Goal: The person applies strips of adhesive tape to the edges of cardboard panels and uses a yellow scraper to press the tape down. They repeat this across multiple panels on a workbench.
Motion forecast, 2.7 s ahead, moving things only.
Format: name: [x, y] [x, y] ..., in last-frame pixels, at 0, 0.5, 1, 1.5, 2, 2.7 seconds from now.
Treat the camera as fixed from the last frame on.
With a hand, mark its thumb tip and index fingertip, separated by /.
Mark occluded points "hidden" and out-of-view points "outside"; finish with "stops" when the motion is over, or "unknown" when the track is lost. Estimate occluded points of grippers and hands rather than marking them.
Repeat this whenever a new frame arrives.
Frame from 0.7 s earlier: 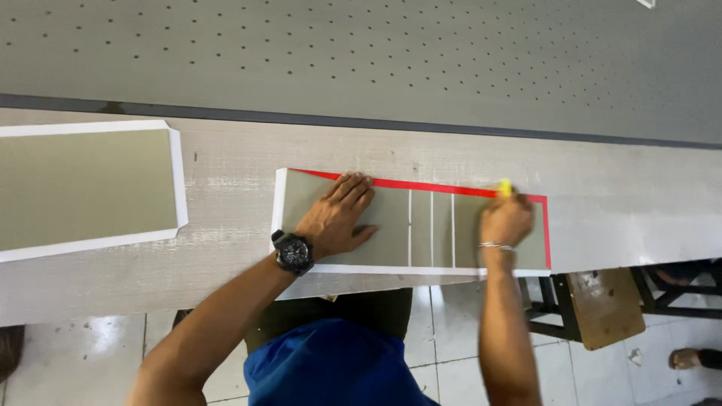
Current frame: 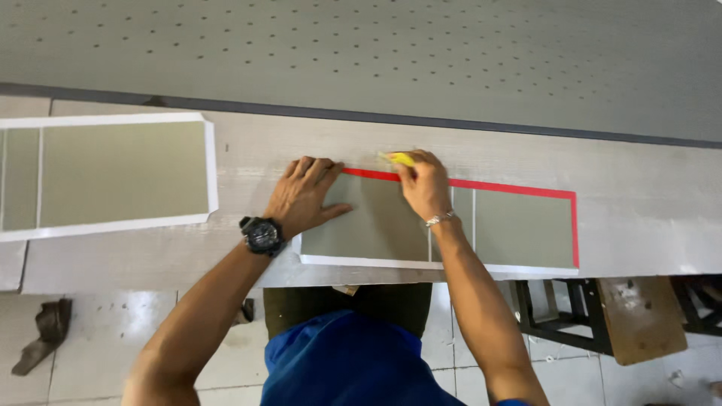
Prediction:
grey cardboard panel with red and white edges: [438, 221] [438, 221] [438, 221] [429, 233] [438, 154] [414, 206]
yellow scraper: [399, 159] [370, 183] [484, 179] [607, 277] [604, 316] [452, 242]
left hand: [349, 210]/[341, 168] [347, 220]/[338, 175] [350, 211]/[339, 177] [470, 243]/[470, 183] [426, 139]/[420, 136] [428, 225]/[441, 200]
right hand: [394, 164]/[391, 159] [362, 186]/[357, 184] [473, 189]/[488, 182] [593, 272]/[597, 272] [597, 306]/[604, 303] [451, 239]/[450, 234]

